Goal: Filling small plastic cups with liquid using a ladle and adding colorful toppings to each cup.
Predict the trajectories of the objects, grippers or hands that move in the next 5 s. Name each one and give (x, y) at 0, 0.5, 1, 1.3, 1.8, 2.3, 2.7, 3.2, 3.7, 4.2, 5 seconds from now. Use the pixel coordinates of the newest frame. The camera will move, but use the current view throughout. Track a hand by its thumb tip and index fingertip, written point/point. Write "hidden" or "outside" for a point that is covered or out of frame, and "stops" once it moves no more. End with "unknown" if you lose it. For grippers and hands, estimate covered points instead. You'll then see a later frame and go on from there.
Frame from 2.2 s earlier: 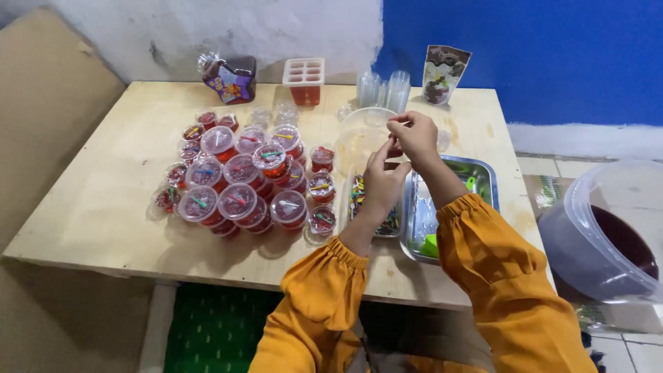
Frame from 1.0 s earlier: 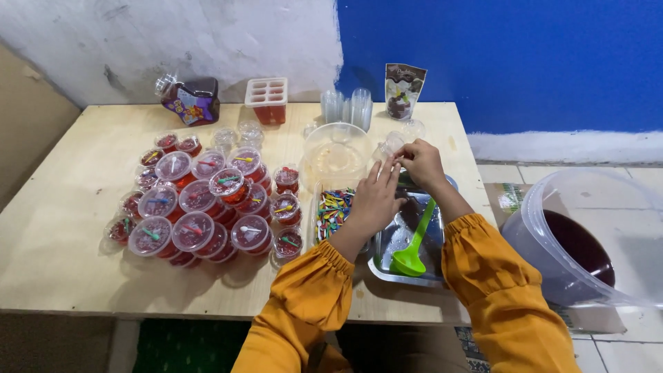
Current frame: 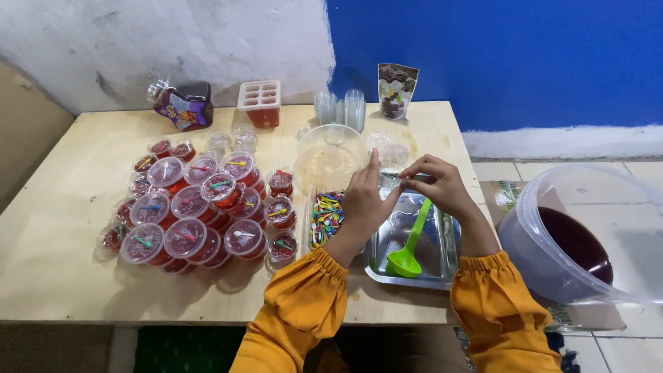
green plastic ladle: (410, 247) (410, 247) (405, 243) (403, 243) (394, 226) (417, 191) (419, 178) (406, 174) (422, 180) (603, 174) (557, 219)
small clear plastic cup with hinged lid: (388, 182) (386, 178) (394, 184) (395, 184) (392, 182) (389, 181) (389, 181) (391, 181) (397, 182) (473, 194) (517, 213)
left hand: (401, 190)/(376, 150) (396, 188)/(366, 148) (406, 194)/(378, 154) (408, 194)/(379, 155) (405, 192)/(377, 154) (402, 189)/(374, 153) (400, 188)/(373, 153) (401, 191)/(372, 155) (410, 191)/(382, 152) (489, 210)/(463, 168) (531, 231)/(511, 189)
right hand: (398, 183)/(399, 171) (423, 197)/(430, 184) (424, 215)/(423, 193) (424, 210)/(422, 194) (423, 200)/(429, 186) (442, 180)/(453, 165) (469, 146)/(465, 142) (418, 166)/(418, 164) (448, 163)/(443, 166) outside/(655, 165) (550, 230)/(546, 223)

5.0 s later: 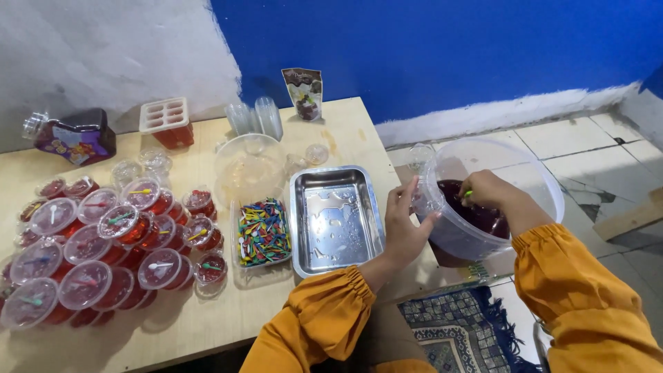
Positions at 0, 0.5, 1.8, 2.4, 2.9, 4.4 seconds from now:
right hand: (463, 205)/(459, 199) (460, 182)/(464, 192) (471, 169)/(469, 175) (468, 205)/(470, 200) (470, 166)/(473, 178) (484, 148)/(480, 165)

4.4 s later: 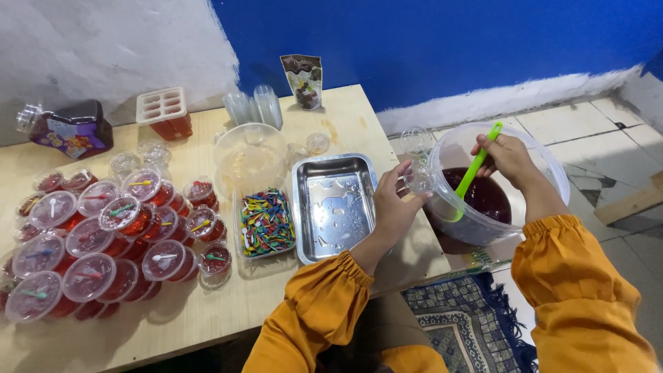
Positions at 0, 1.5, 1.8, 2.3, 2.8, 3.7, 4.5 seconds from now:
green plastic ladle: (466, 181) (436, 124) (426, 129) (416, 131) (432, 134) (468, 163) (491, 156)
small clear plastic cup with hinged lid: (418, 181) (381, 167) (380, 164) (376, 166) (385, 170) (414, 184) (409, 180)
left hand: (431, 196)/(409, 161) (393, 181)/(375, 149) (391, 181)/(372, 148) (390, 179)/(369, 152) (400, 183)/(380, 153) (425, 201)/(409, 165) (423, 191)/(405, 160)
right hand: (478, 134)/(475, 151) (495, 68)/(476, 91) (479, 81)/(463, 100) (472, 99)/(454, 112) (500, 97)/(478, 112) (479, 133)/(480, 140) (545, 111)/(525, 126)

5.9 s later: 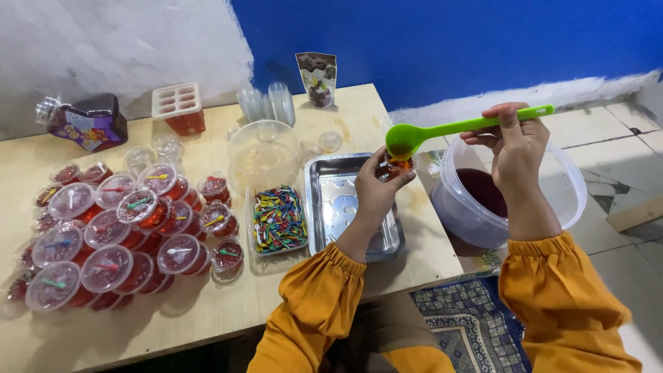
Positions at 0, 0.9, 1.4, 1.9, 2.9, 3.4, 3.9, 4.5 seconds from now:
green plastic ladle: (443, 131) (443, 133) (433, 148) (354, 206) (341, 220) (329, 231) stops
small clear plastic cup with hinged lid: (399, 164) (399, 165) (373, 164) (327, 172) (329, 183) stops
left hand: (414, 175)/(388, 146) (414, 175)/(389, 148) (392, 180)/(369, 147) (342, 187)/(317, 157) (344, 199)/(323, 169) (345, 200)/(325, 169) (341, 201)/(318, 162) (344, 200)/(324, 164)
right hand: (508, 102)/(488, 114) (516, 118)/(493, 128) (512, 105)/(482, 121) (373, 140)/(374, 153) (354, 156)/(367, 169) (361, 138)/(337, 144) (353, 154)/(337, 171) (334, 183)/(337, 173)

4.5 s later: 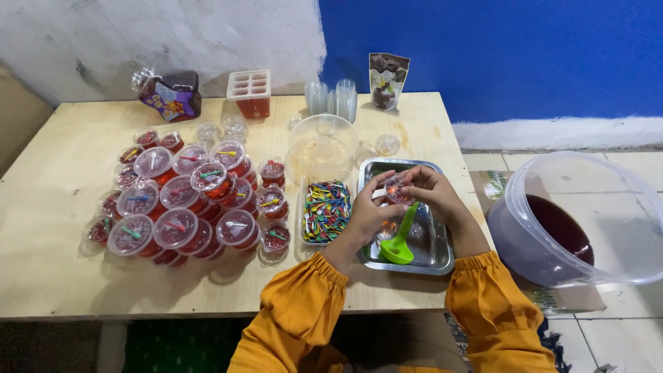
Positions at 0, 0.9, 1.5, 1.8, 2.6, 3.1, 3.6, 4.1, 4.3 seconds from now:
left hand: (410, 210)/(394, 170) (389, 187)/(385, 171) (391, 185)/(389, 177) (391, 185)/(389, 179) (392, 191)/(388, 180) (392, 192)/(389, 182) stops

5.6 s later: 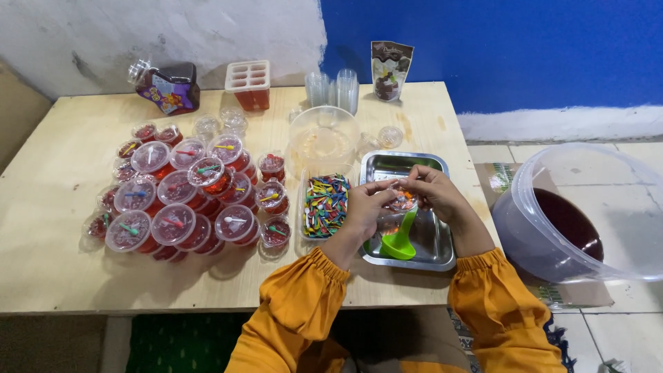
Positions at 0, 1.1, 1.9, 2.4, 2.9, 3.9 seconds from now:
left hand: (398, 192)/(396, 180) (386, 184)/(387, 168) (388, 199)/(392, 178) (371, 189)/(375, 183) (330, 198)/(328, 193) (327, 189)/(326, 187)
right hand: (402, 181)/(408, 185) (406, 179)/(402, 173) (404, 189)/(402, 182) (402, 176)/(403, 171) (349, 194)/(347, 191) (345, 193)/(339, 190)

